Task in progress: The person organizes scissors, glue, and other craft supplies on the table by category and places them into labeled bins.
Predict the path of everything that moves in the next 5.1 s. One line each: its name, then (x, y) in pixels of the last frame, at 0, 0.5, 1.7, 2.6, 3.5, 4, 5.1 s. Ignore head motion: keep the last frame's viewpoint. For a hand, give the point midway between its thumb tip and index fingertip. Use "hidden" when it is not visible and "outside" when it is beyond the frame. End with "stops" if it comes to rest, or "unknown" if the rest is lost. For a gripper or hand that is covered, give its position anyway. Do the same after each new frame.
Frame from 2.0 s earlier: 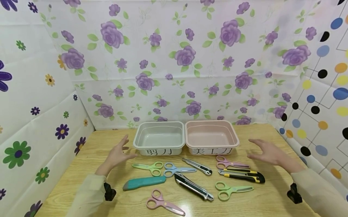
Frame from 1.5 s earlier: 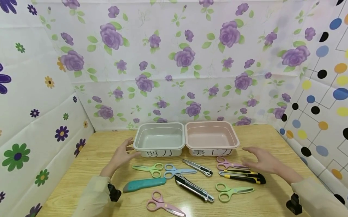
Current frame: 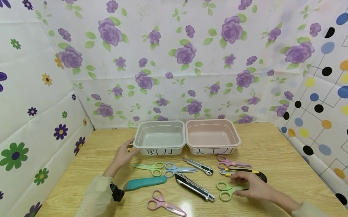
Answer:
green safety scissors: (232, 190) (233, 190) (231, 189) (219, 168) (203, 145) (195, 137) (179, 132)
right hand: (228, 182) (230, 186) (230, 188) (219, 167) (203, 144) (196, 137) (180, 133)

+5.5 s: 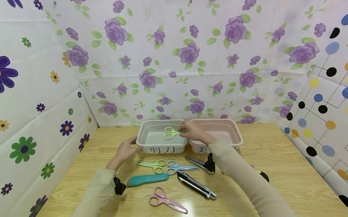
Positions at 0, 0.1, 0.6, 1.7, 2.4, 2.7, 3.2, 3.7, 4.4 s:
green safety scissors: (175, 133) (174, 133) (166, 136) (164, 138) (160, 142) stops
right hand: (176, 133) (175, 133) (168, 135) (165, 137) (168, 133) (174, 132) (188, 136) (207, 140) (229, 155)

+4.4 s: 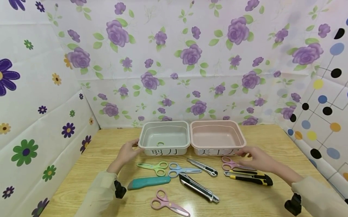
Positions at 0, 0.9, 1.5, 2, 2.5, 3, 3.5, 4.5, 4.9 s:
pink safety scissors: (236, 165) (236, 165) (232, 162) (231, 162) (233, 161) (231, 161) (227, 161) (213, 155) (207, 146)
right hand: (232, 157) (242, 163) (241, 165) (240, 165) (241, 164) (239, 163) (235, 162) (223, 153) (216, 144)

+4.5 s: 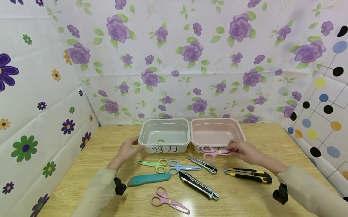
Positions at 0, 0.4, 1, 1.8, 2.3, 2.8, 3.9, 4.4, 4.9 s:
pink safety scissors: (217, 153) (209, 143) (200, 137) (188, 131) (183, 130) (177, 131) (168, 134) (168, 140) (160, 142)
right hand: (224, 151) (216, 142) (207, 136) (196, 131) (191, 130) (184, 130) (174, 134) (171, 136) (175, 136)

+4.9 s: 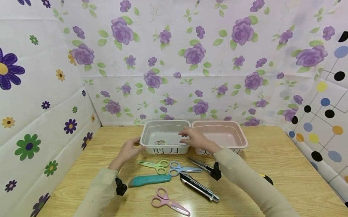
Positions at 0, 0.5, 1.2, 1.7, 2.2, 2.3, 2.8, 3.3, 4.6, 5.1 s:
pink safety scissors: (169, 203) (169, 203) (169, 203) (169, 203) (169, 203) (169, 203) (169, 205) (169, 205) (169, 203) (171, 188)
right hand: (177, 138) (180, 147) (178, 180) (178, 197) (178, 203) (178, 204) (179, 203) (180, 201) (180, 198) (182, 186)

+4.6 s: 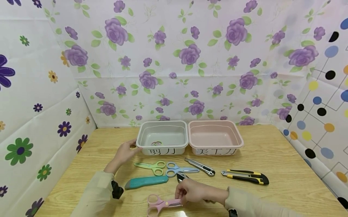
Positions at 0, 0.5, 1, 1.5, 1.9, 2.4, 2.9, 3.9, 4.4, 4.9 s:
pink safety scissors: (166, 204) (168, 189) (170, 172) (172, 160) (174, 148) (173, 139) (173, 134) (168, 135) (165, 138) (168, 143)
right hand: (177, 199) (178, 186) (181, 170) (183, 159) (184, 148) (182, 140) (182, 134) (176, 136) (172, 137) (171, 133)

